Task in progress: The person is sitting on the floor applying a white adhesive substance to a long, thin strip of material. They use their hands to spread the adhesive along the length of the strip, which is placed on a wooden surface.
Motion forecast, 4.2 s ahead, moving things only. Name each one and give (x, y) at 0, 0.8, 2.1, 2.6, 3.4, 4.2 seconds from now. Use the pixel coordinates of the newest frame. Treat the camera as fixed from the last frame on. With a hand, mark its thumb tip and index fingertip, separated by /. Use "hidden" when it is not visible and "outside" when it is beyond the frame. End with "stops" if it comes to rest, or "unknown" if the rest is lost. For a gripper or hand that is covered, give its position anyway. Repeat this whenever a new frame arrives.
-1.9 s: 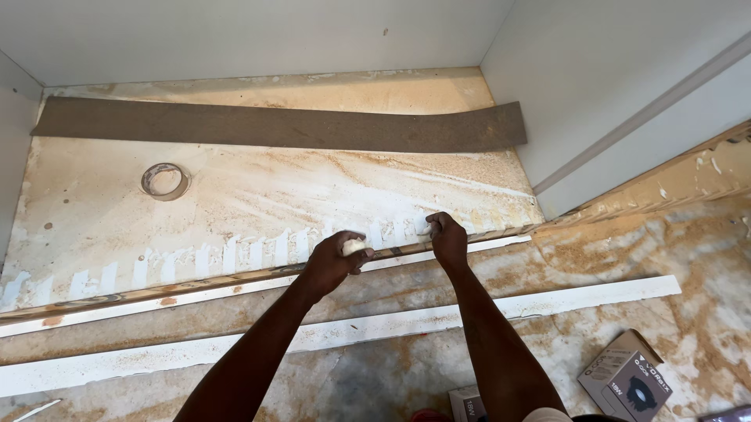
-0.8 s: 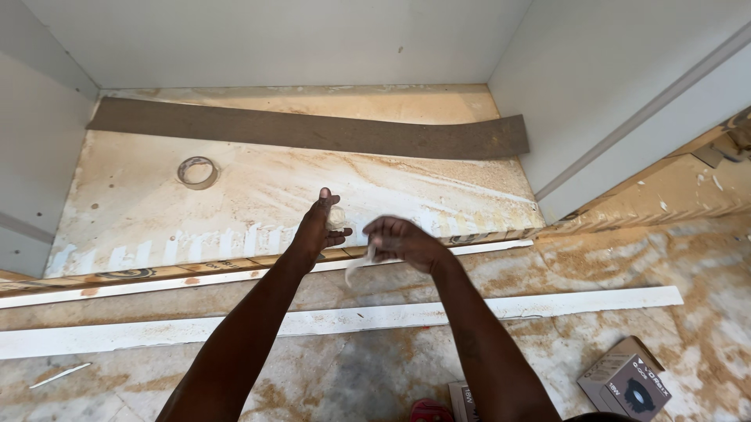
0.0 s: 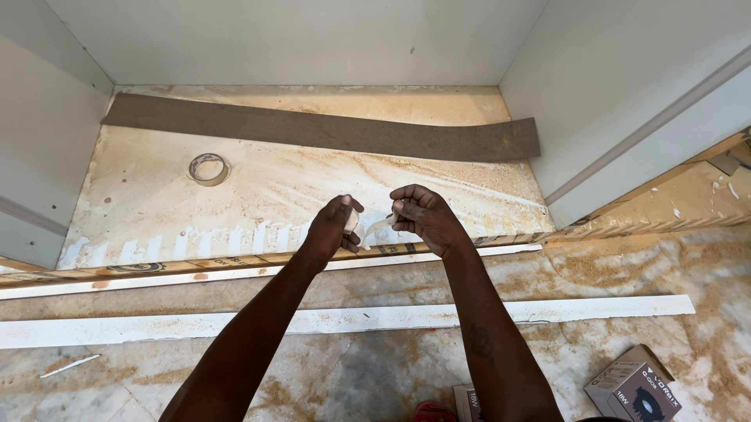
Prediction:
white ball of masking tape: (350, 219) (352, 216) (384, 201) (372, 204) (375, 235) (393, 240)
strip of masking tape: (378, 226) (384, 209) hidden hidden hidden hidden
left hand: (348, 197)/(360, 210) (368, 223)/(361, 205) (369, 192)/(365, 198) (376, 205)/(378, 197) (392, 232)/(382, 238) (405, 248)/(401, 237)
right hand: (398, 202)/(394, 197) (393, 198)/(393, 196) (408, 192)/(407, 186) (387, 198)/(394, 185) (468, 224)/(467, 219) (463, 219)/(465, 220)

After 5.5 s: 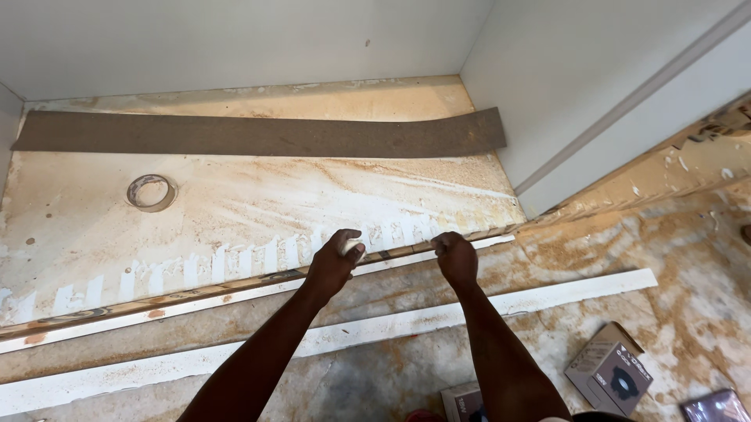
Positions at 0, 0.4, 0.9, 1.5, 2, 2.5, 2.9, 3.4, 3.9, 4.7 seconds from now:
white ball of masking tape: (354, 247) (346, 246) (304, 225) (320, 235) (341, 236) (349, 244) (339, 255) (409, 234) (417, 264) hidden
open Vorbix cardboard box: (464, 404) (464, 404) (464, 404) (464, 404) (464, 404) (464, 404) (464, 404) (464, 404) (492, 356) (416, 219)
strip of masking tape: (435, 245) (359, 328) (324, 238) (351, 218) hidden hidden hidden hidden hidden hidden
left hand: (364, 247)/(359, 237) (341, 228)/(352, 228) (285, 199)/(312, 205) (329, 241)/(329, 221) (347, 244)/(336, 202) (352, 264)/(344, 214) (349, 273)/(339, 238) (416, 251)/(411, 220) (421, 281)/(427, 262) (393, 269)/(393, 217)
right hand: (436, 245)/(435, 245) (366, 342)/(373, 336) (337, 224)/(342, 224) (351, 208)/(357, 210) (351, 215)/(343, 218) (345, 224)/(334, 226) (377, 250)/(376, 240) (477, 314)/(452, 280) (495, 388)/(501, 322) (407, 197)/(390, 221)

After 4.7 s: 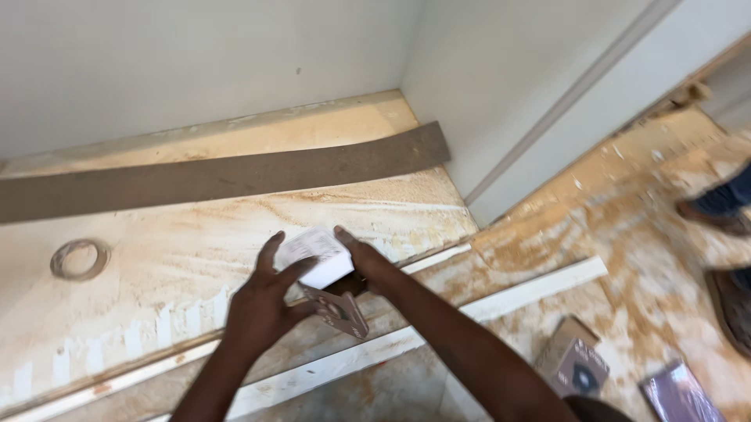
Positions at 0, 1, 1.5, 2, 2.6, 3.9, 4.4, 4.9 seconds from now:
white ball of masking tape: hidden hidden hidden hidden (412, 263) (399, 262) (398, 256) (401, 246)
open Vorbix cardboard box: (322, 265) (336, 391) stops
strip of masking tape: hidden hidden hidden hidden hidden (420, 268) (439, 238) (431, 226)
left hand: (316, 313)/(311, 258) (342, 306)/(334, 306) (397, 251)/(396, 250) (396, 268)/(391, 254) (418, 267)/(411, 259) (409, 274)/(402, 258) (407, 261)/(398, 247) (383, 215)/(397, 231)
right hand: (335, 231)/(323, 255) (338, 299)/(328, 288) (437, 299)/(439, 298) (431, 274)/(427, 267) (421, 274)/(415, 270) (426, 262)/(422, 267) (444, 227)/(441, 226) (453, 212)/(453, 224)

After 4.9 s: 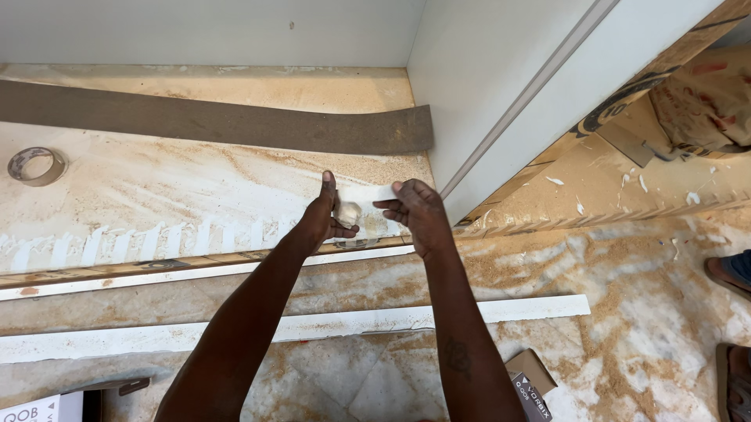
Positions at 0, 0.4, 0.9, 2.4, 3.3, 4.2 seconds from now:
white ball of masking tape: (347, 213) (344, 208) (352, 192) (329, 206) (335, 217) (322, 216)
left hand: (326, 174)/(353, 198) (322, 167)/(351, 191) (345, 174)/(357, 172) (350, 206)/(333, 210) (352, 220)/(349, 212) (338, 213)/(336, 216)
right hand: (396, 182)/(396, 196) (388, 193)/(391, 205) (387, 197)/(386, 207) (349, 263)/(344, 260) (352, 257)/(351, 255) (358, 244)/(348, 247)

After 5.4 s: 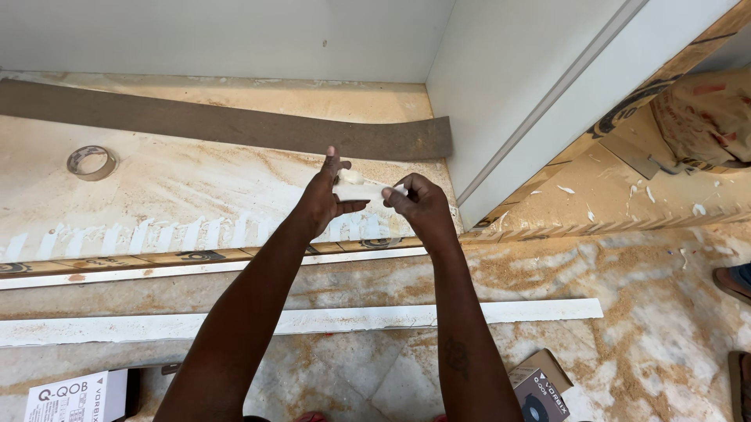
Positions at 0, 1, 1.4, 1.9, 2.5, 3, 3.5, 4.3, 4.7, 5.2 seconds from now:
white ball of masking tape: (350, 178) (383, 201) (394, 190) (385, 197) (366, 214) (365, 213) (363, 214) (368, 222) stops
strip of masking tape: (364, 191) (398, 198) hidden hidden hidden hidden hidden hidden hidden hidden
left hand: (327, 150)/(350, 166) (384, 211)/(385, 190) (386, 176)/(397, 178) (406, 198)/(396, 193) (370, 208)/(375, 205) (372, 209)/(376, 207) (370, 210)/(374, 210) (370, 212)/(375, 211) (372, 213)/(377, 213) (377, 214)/(381, 213)
right hand: (385, 191)/(396, 198) (411, 185)/(407, 199) (409, 178)/(412, 185) (417, 195)/(414, 197) (387, 263)/(389, 255) (383, 265)/(385, 265) (392, 259)/(386, 255) stops

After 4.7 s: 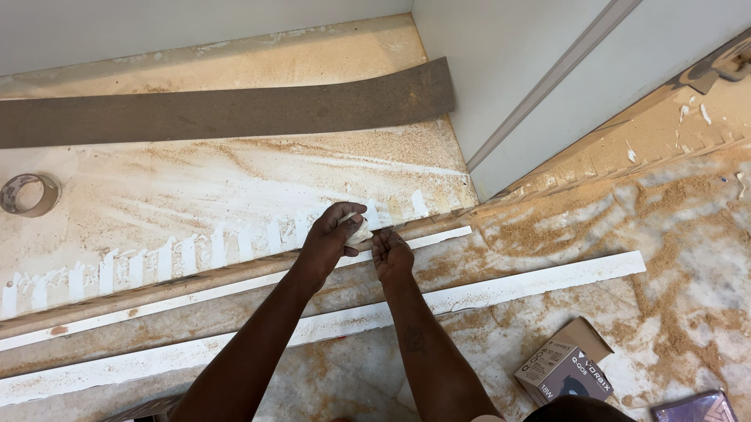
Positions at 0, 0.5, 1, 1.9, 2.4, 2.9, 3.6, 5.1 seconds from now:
white ball of masking tape: (357, 229) (360, 230) (361, 231) (362, 231) (358, 235) (374, 210) (421, 213) (475, 225)
strip of masking tape: hidden hidden hidden (399, 234) (397, 230) (420, 182) (436, 217) hidden
left hand: (357, 218)/(364, 212) (362, 218)/(369, 212) (363, 218)/(369, 212) (359, 215)/(368, 211) (356, 217)/(368, 218) (373, 196)/(382, 190) (424, 197)/(420, 177) (498, 269)/(503, 207)
right hand: (395, 238)/(391, 232) (394, 238)/(392, 231) (394, 237)/(393, 231) (405, 238)/(399, 242) (403, 231)/(400, 232) (442, 183)/(439, 188) (441, 207)/(465, 209) (466, 191)/(464, 184)

